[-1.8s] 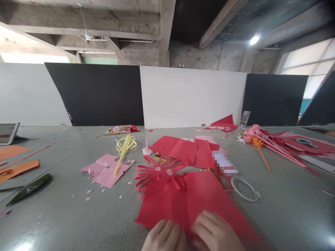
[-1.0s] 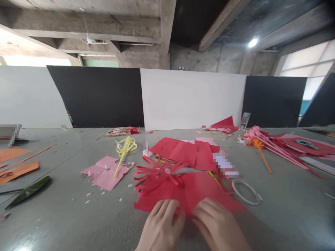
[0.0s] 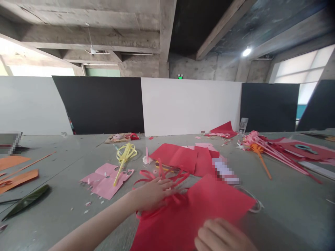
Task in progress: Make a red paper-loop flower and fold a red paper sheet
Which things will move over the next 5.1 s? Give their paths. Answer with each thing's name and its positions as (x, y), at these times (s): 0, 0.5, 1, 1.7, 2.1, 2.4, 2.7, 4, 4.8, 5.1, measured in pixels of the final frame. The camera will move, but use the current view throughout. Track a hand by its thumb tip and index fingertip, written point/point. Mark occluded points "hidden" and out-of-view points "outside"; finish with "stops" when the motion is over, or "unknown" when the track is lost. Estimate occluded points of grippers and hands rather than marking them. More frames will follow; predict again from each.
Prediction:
red paper sheet: hidden hidden (192, 151) (179, 184) (178, 185) (178, 188) stops
red paper-loop flower: (160, 188) (154, 185) (136, 186) stops
left hand: (168, 200)/(181, 191) (160, 187)/(167, 181) (137, 146)/(141, 143) (168, 212)/(174, 206) (170, 215)/(175, 209) (174, 217)/(174, 215) (172, 223)/(172, 220) (177, 225)/(176, 225) (179, 221)/(177, 223) (178, 216)/(177, 219)

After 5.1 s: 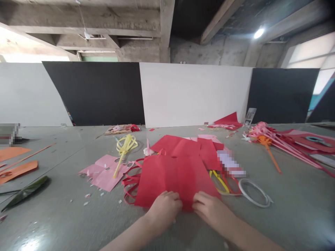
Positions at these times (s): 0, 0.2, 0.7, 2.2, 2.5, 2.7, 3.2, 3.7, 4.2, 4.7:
left hand: (180, 209)/(179, 212) (179, 204)/(179, 210) (189, 205)/(189, 211) (193, 211)/(193, 213) (196, 210)/(194, 212) (197, 212)/(196, 212) (198, 214)/(196, 216) (198, 215)/(197, 215) (197, 215)/(195, 215) (202, 216)/(209, 213)
right hand: (195, 208)/(196, 214) (196, 206)/(198, 213) (199, 203)/(197, 209) (206, 207)/(201, 211) (209, 207)/(203, 211) (209, 207)/(204, 211) (216, 206)/(210, 210) (219, 208)/(213, 211) (220, 209)/(214, 213) (222, 212)/(217, 215)

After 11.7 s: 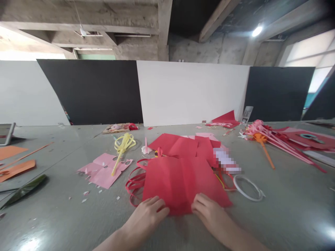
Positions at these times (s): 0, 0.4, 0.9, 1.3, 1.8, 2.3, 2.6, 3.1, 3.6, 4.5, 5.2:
red paper sheet: (183, 184) (183, 182) (193, 159) (191, 177) (177, 201) (178, 201) (178, 200) (184, 196) (183, 190) stops
red paper-loop flower: (137, 183) (137, 183) (157, 176) (141, 159) (136, 152) (134, 164) stops
left hand: (165, 212)/(167, 215) (140, 187)/(144, 185) (169, 199)/(177, 190) (156, 171)/(161, 167) (139, 155)/(145, 154) (151, 168)/(157, 165) (179, 236)/(177, 237) (175, 232)/(175, 234) (174, 227)/(178, 224) (169, 223)/(172, 227) (173, 228)/(176, 228)
right hand: (195, 209)/(193, 215) (198, 203)/(197, 211) (218, 190)/(214, 191) (214, 202)/(209, 205) (191, 224)/(195, 232) (192, 224)/(193, 232) (197, 225)/(194, 232) (195, 225)/(193, 233) (193, 217)/(189, 224) (192, 217)/(187, 223) (189, 220)/(186, 225)

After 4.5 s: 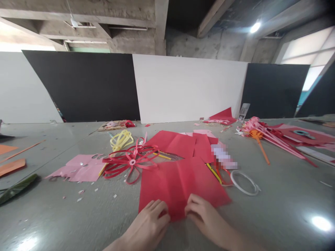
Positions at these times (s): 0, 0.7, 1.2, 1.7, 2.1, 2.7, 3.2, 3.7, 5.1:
left hand: (167, 220)/(170, 224) (171, 224)/(174, 224) (165, 224)/(169, 225) (166, 213)/(169, 222) (162, 223)/(165, 223) (161, 221)/(164, 225) (161, 222)/(164, 226) (149, 230)/(156, 228) (154, 222)/(162, 229)
right hand: (190, 213)/(185, 219) (187, 216)/(184, 221) (186, 211)/(182, 218) (183, 211)/(179, 218) (180, 218)/(179, 220) (174, 218)/(172, 223) (174, 216)/(170, 222) (174, 217)/(171, 221) (174, 219)/(169, 223)

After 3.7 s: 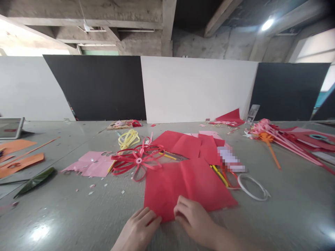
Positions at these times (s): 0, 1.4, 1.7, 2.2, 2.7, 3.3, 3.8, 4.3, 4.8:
left hand: (155, 227)/(161, 225) (160, 219)/(167, 226) (161, 222)/(168, 226) (159, 222)/(167, 224) (161, 227)/(170, 227) (163, 222)/(171, 227) (154, 224)/(161, 231) stops

